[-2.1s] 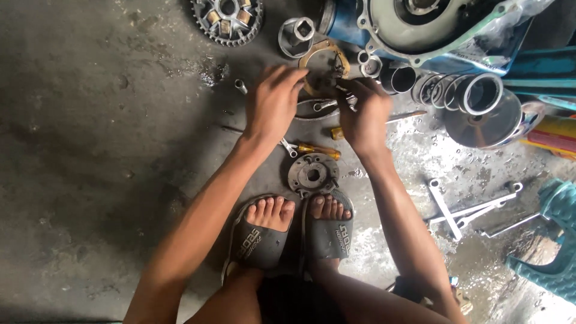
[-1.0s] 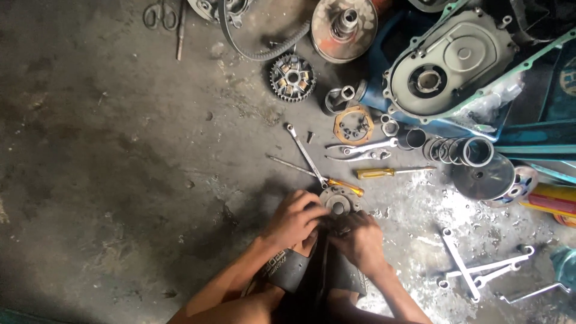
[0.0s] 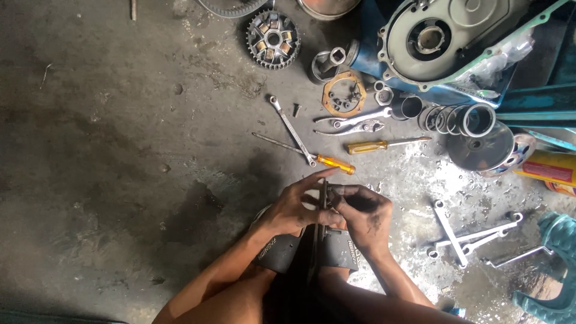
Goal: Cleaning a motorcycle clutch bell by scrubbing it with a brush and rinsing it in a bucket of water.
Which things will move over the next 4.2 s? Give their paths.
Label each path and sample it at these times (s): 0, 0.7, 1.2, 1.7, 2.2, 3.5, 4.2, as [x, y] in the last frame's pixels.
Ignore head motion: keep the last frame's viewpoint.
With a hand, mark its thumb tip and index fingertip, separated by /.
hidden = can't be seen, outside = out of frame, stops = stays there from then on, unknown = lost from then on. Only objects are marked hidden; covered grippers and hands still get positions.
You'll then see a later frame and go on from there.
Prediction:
round metal clutch plate with pins: [323, 207] [295, 202] [271, 177] [266, 182] [282, 193] [321, 227] [315, 275]
left hand: [338, 219]/[336, 173] [290, 166]/[308, 190] [268, 156]/[288, 153] [258, 168]/[276, 154] [265, 170]/[278, 168] [302, 202]/[323, 190] [344, 242]/[335, 254]
right hand: [331, 200]/[334, 197] [324, 185]/[337, 179] [314, 84]/[319, 77] [336, 136]/[339, 132] [317, 200]/[314, 191] outside outside

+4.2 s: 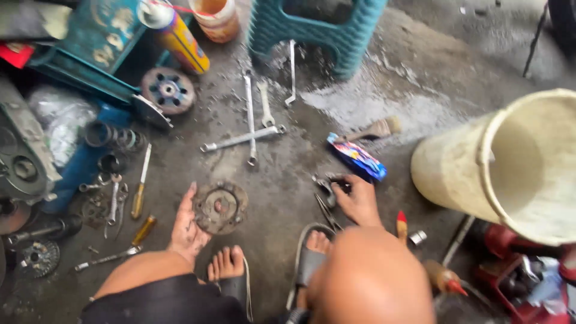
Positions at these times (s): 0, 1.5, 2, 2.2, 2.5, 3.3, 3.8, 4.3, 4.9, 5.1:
round metal clutch plate with pins: [220, 207] [297, 97] [295, 96] [297, 100] [308, 97] [312, 92] [305, 96] [325, 105] [318, 92] [319, 99]
bunch of curved metal clutch shoes: [329, 185] [329, 185] [301, 183] [295, 180] [286, 176] [297, 175] [315, 165] [318, 182] [343, 167] [372, 178]
left hand: [185, 182]/[205, 185] [277, 91]/[283, 78] [271, 83]/[275, 76] [274, 79]/[287, 84] [291, 88]/[290, 79] [292, 68]/[308, 75] [287, 70]/[303, 78] [310, 83]/[323, 88] [305, 62]/[319, 75] [301, 77]/[315, 82]
right hand: [333, 189]/[332, 185] [323, 170]/[338, 133] [320, 165]/[317, 141] [313, 167]/[312, 144] [316, 165]/[319, 142] [319, 159]/[329, 144] [338, 140]/[349, 138] [333, 153]/[351, 144] [362, 144]/[373, 136] [389, 129]/[411, 129]

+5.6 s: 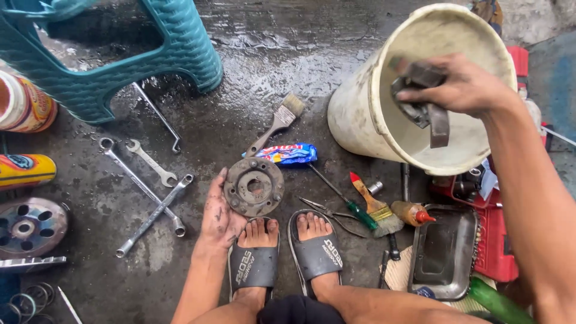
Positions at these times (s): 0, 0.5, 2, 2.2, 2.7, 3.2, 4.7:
round metal clutch plate with pins: [254, 186] [253, 188] outside [356, 21] [313, 23] [298, 4] [312, 10]
blue detergent paste packet: [285, 154] [285, 154] [285, 154] [285, 154] [285, 154] hidden [385, 14]
left hand: [225, 179]/[240, 172] [222, 179]/[233, 171] outside outside outside outside outside
right hand: [403, 106]/[405, 96] [385, 113]/[382, 108] [406, 75]/[401, 87] outside [379, 64]/[351, 64] [295, 161]/[289, 149] [401, 9]/outside

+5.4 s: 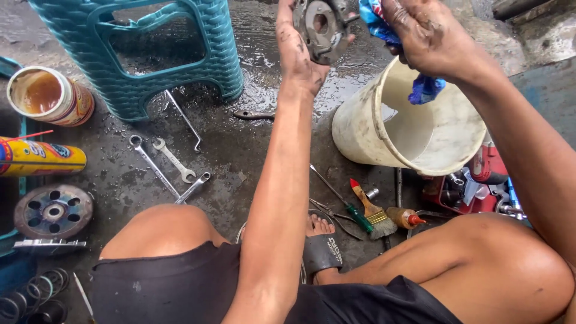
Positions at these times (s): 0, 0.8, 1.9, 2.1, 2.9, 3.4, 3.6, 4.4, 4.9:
round metal clutch plate with pins: [320, 24] [334, 18] [309, 12] [305, 11] outside [369, 19] [363, 20] [341, 30] [336, 26]
blue detergent paste packet: [396, 40] [370, 46] [370, 112] [302, 134] [344, 152] stops
worn brown wooden paintbrush: [257, 115] [257, 115] [257, 115] [257, 115] [496, 31] [463, 72] [464, 47] outside outside
right hand: [386, 3]/[387, 28] [374, 31]/[373, 30] [348, 129]/[356, 130] [300, 151]/[305, 142] [428, 72]/[433, 55] [432, 81]/[424, 76] [435, 67]/[431, 60] outside outside

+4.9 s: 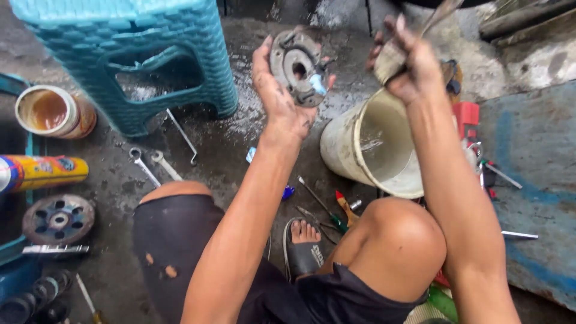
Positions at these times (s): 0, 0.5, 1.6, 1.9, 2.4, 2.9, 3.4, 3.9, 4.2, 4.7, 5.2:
round metal clutch plate with pins: [298, 68] [304, 67] [308, 70] [316, 69] [318, 72] [333, 83] [332, 78] [329, 45] [327, 2] outside [288, 16]
worn brown wooden paintbrush: [411, 43] [410, 22] [440, 87] [477, 65] [368, 113] [400, 72] [408, 96] [387, 80] outside outside outside
left hand: [266, 39]/[295, 26] [273, 40]/[302, 29] [280, 36]/[318, 25] [289, 37]/[331, 30] [291, 47]/[323, 31] [307, 46]/[349, 43] [313, 44]/[354, 40] outside/[354, 12] outside outside outside
right hand: [407, 14]/[398, 12] outside/[416, 3] [433, 85]/[439, 73] [445, 76]/[482, 57] [363, 118]/[346, 99] [368, 79]/[366, 62] [369, 117]/[366, 101] [367, 74]/[357, 58] [369, 15]/outside [361, 18]/outside [333, 25]/[330, 10]

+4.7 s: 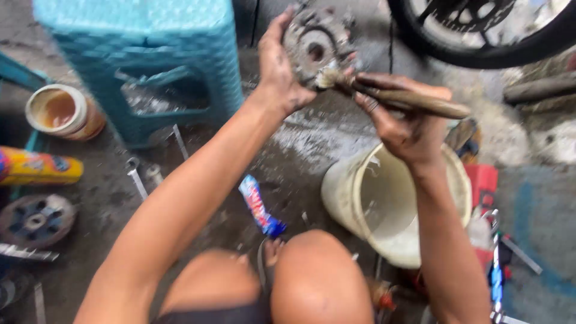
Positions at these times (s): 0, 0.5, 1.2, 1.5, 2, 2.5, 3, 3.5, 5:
round metal clutch plate with pins: [316, 50] [293, 82] [286, 95] [295, 108] [298, 113] [299, 117] [301, 116] [297, 114] [296, 107]
worn brown wooden paintbrush: [392, 94] [359, 93] [317, 119] [335, 115] [325, 126] [338, 117] [336, 118] [343, 114] [338, 126]
left hand: [283, 23]/[319, 21] [267, 64]/[291, 44] [272, 73]/[299, 69] [281, 79]/[308, 76] [282, 84]/[309, 78] [290, 89]/[318, 91] [293, 86]/[320, 91] [286, 87]/[315, 94] [276, 80]/[310, 78]
right hand: [359, 105]/[366, 87] [334, 102]/[331, 89] [319, 126]/[301, 125] [333, 119]/[315, 110] [316, 133]/[304, 125] [329, 129]/[321, 121] [338, 129]/[322, 118] [338, 120]/[323, 109] [321, 133]/[308, 125]

